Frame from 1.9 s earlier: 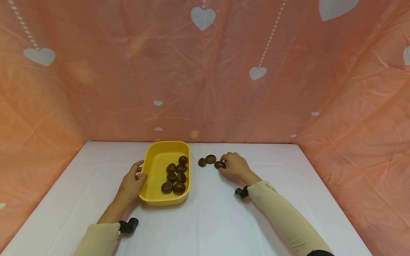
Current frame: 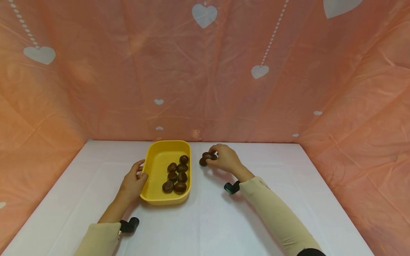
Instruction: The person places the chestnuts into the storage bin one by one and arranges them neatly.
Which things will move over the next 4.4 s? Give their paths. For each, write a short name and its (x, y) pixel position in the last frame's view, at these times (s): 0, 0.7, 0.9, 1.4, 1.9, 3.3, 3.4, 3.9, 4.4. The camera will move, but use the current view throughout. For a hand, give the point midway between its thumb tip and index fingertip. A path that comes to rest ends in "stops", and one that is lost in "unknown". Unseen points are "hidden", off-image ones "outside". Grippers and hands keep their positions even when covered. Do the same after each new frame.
brown chestnut: (208, 156) (193, 153) (188, 152) (181, 152) (177, 153) (173, 158) stops
right hand: (206, 158) (190, 154) (186, 153) (179, 154) (174, 155) (171, 159) stops

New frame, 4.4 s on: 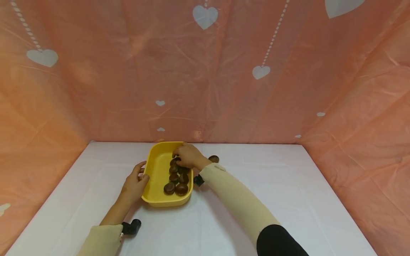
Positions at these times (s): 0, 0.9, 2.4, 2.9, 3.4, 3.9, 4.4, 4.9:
small brown chestnut: hidden (205, 164) (205, 162) (205, 162) (204, 161) (202, 158) (197, 158) (186, 164)
right hand: (172, 160) (183, 152) (200, 163) (201, 164) (200, 163) (199, 160) (194, 161) (181, 166)

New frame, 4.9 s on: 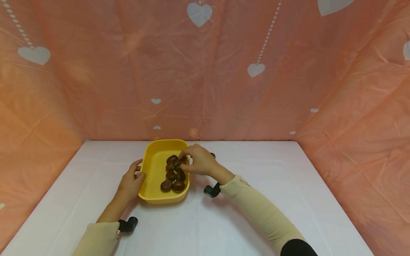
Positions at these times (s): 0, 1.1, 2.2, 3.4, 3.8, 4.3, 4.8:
small brown chestnut: (182, 161) (157, 181) (156, 184) stops
right hand: (177, 163) (153, 184) (152, 187) (150, 181) (155, 175) (164, 167) (177, 161)

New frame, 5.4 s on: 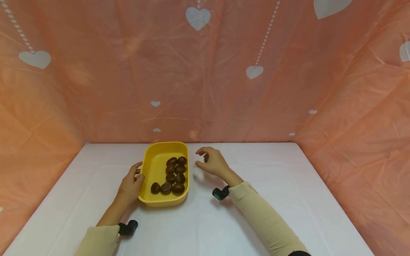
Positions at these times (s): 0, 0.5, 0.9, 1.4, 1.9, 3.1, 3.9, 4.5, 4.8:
brown chestnut: (208, 159) (208, 159) (209, 158) (209, 158) (210, 158) (201, 155) (183, 160) (167, 168) (161, 172)
right hand: (194, 159) (202, 158) (204, 158) (204, 159) (205, 159) (196, 157) (179, 162) (162, 171) (156, 174)

